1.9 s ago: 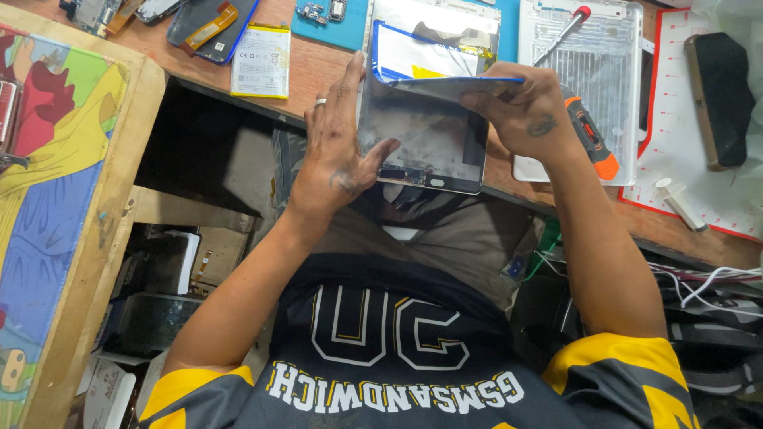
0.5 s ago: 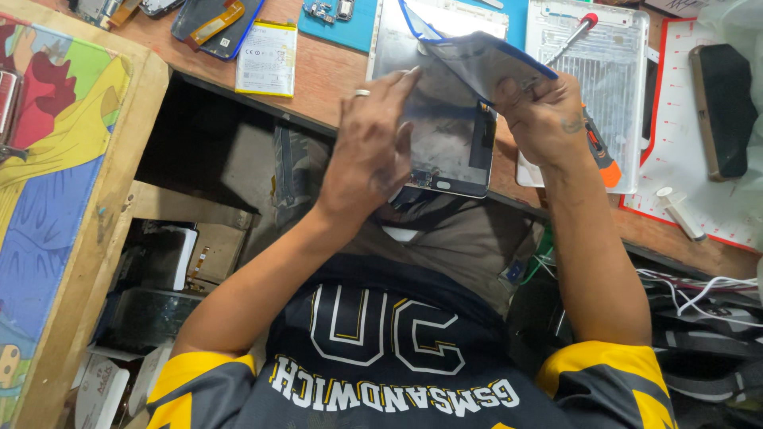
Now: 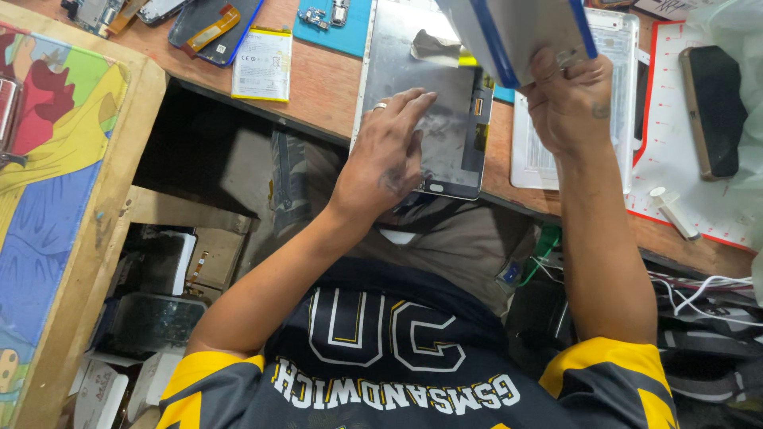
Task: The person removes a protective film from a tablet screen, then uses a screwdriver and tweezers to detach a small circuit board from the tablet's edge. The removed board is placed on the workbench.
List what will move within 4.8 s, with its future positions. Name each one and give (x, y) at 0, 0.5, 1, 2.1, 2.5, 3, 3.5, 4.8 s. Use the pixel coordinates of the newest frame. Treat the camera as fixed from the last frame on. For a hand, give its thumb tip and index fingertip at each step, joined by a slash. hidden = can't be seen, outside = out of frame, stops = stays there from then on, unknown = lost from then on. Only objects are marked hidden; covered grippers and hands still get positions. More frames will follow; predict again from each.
flat silver battery pack with blue edges: (531, 30) (582, 34) (433, 153) (407, 193) (398, 237) (408, 249) (459, 261) (546, 292)
left hand: (414, 140)/(430, 91) (422, 106)/(423, 88) (388, 93)/(402, 107) (363, 156)/(332, 112) (383, 194)/(383, 198) (366, 198)/(367, 208) (426, 230)/(424, 234) (500, 256)/(512, 219)
right hand: (546, 54)/(535, 41) (580, 55)/(572, 53) (472, 184)/(473, 159) (467, 230)/(464, 208) (455, 248)/(451, 226) (470, 246)/(474, 209) (491, 269)/(485, 253) (593, 321)/(574, 330)

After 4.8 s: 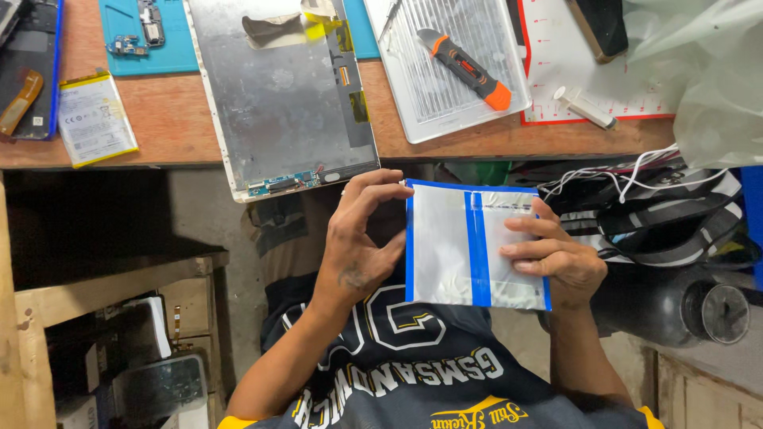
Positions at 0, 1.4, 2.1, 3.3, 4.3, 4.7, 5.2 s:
flat silver battery pack with blue edges: (476, 247) (497, 208) hidden hidden hidden hidden hidden
silver screwdriver with red cap: (392, 12) (392, 12) (392, 12) (392, 12) (390, 26) outside (261, 150)
left hand: (414, 230)/(406, 190) (382, 219)/(388, 207) (209, 150)/(205, 140) (280, 208)/(255, 191) (286, 205)/(257, 184) (271, 213)/(229, 184) (270, 212)/(241, 198)
right hand: (536, 256)/(525, 269) (516, 210)/(521, 205) (484, 217)/(488, 207) (419, 116)/(423, 104) (396, 7)/outside outside (288, 166)/(262, 85)

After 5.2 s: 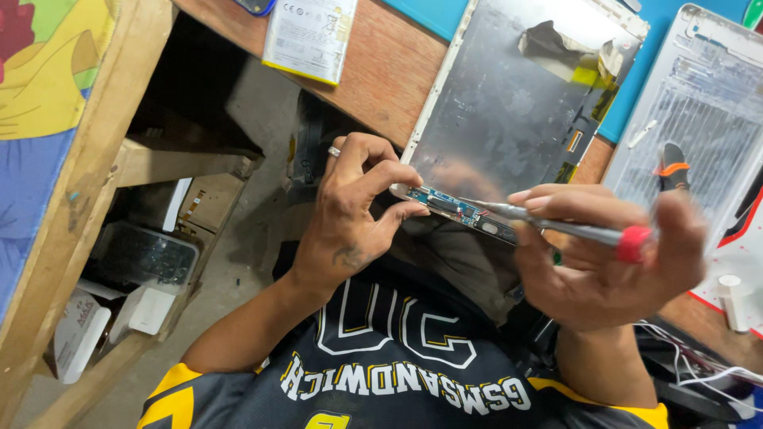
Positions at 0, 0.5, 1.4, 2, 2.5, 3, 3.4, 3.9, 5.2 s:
silver screwdriver with red cap: (560, 225) (475, 219) (442, 201) (426, 197) (437, 198) (442, 193) (463, 191) (506, 185) (692, 279)
left hand: (425, 210)/(413, 183) (422, 208)/(408, 180) (416, 201)/(400, 168) (418, 203)/(405, 168) (421, 204)/(408, 166) (420, 205)/(411, 165) (415, 202)/(404, 173) (423, 203)/(415, 175) unknown
right hand: (523, 220)/(667, 200) (444, 212)/(483, 182) (428, 202)/(442, 167) (429, 205)/(437, 179) (416, 225)/(439, 190) (432, 217)/(468, 169) (440, 202)/(491, 160) (482, 194)/(561, 152) (671, 273)/outside

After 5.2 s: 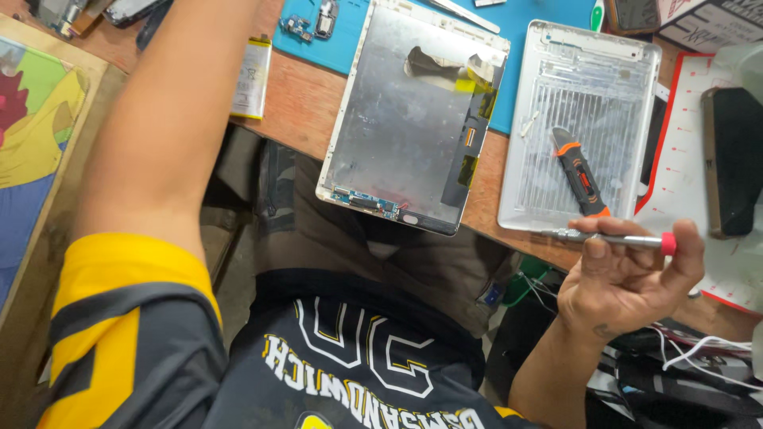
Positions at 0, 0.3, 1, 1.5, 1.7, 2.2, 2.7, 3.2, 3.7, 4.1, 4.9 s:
silver screwdriver with red cap: (614, 240) (584, 237) (364, 226) (387, 189) (371, 187) (321, 207) (318, 212) (354, 151) (444, 126) (468, 104) (425, 130)
right hand: (593, 238)/(679, 229) (576, 235)/(667, 225) (409, 230)/(449, 208) (441, 209)/(482, 169) (420, 203)/(427, 173) (373, 212)/(366, 192) (376, 215)/(369, 198) (431, 170)/(432, 154) (486, 153)/(495, 125) (481, 128)/(490, 103) unknown

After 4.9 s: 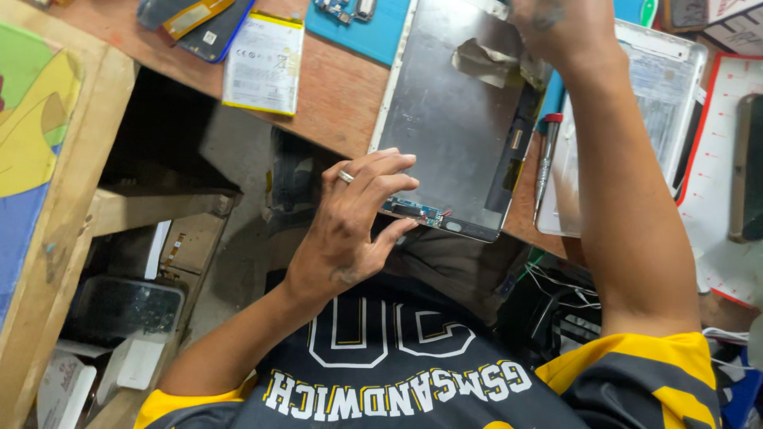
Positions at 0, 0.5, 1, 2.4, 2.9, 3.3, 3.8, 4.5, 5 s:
metal tweezers: hidden (479, 157) (454, 215) (448, 217) (446, 232) (447, 216) (444, 218) (449, 226) (465, 219)
left hand: (412, 225)/(412, 183) (414, 225)/(411, 188) (416, 225)/(413, 194) (417, 225)/(411, 195) (418, 224)/(416, 195) (420, 225)/(415, 199) (423, 224)/(414, 200) (423, 225)/(422, 205) (420, 212)/(421, 209)

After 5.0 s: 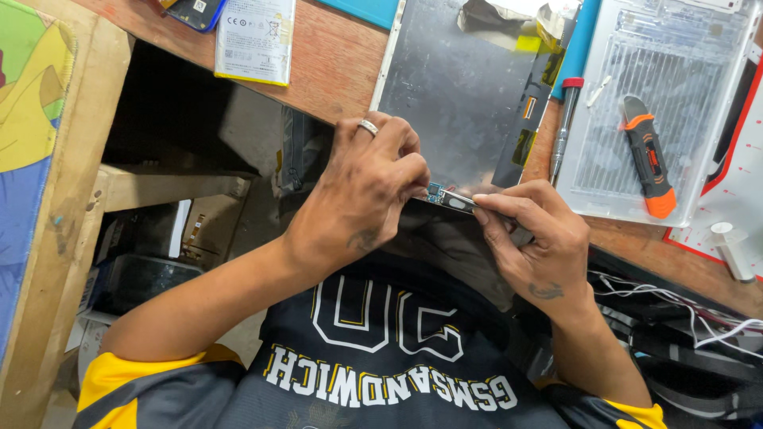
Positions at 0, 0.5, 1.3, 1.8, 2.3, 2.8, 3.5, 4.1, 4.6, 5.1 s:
metal tweezers: (465, 199) (466, 198) (465, 195) (461, 194) (458, 193) (458, 194) (460, 194) (443, 235) (406, 233) (424, 213)
left hand: (416, 190)/(417, 186) (406, 177)/(415, 173) (412, 180)/(417, 178) (398, 178)/(406, 178) (381, 168)/(392, 161) (400, 179)/(403, 180) (366, 148)/(368, 145) (377, 176)/(369, 135) (373, 178)/(365, 137) (373, 174)/(364, 151)
right hand: (478, 211)/(481, 194) (477, 210)/(480, 192) (474, 208)/(476, 186) (471, 206)/(473, 187) (470, 207)/(470, 187) (471, 207)/(472, 188) (473, 211)/(474, 189) (431, 198)/(431, 185) (439, 204)/(433, 183) (435, 196)/(429, 175)

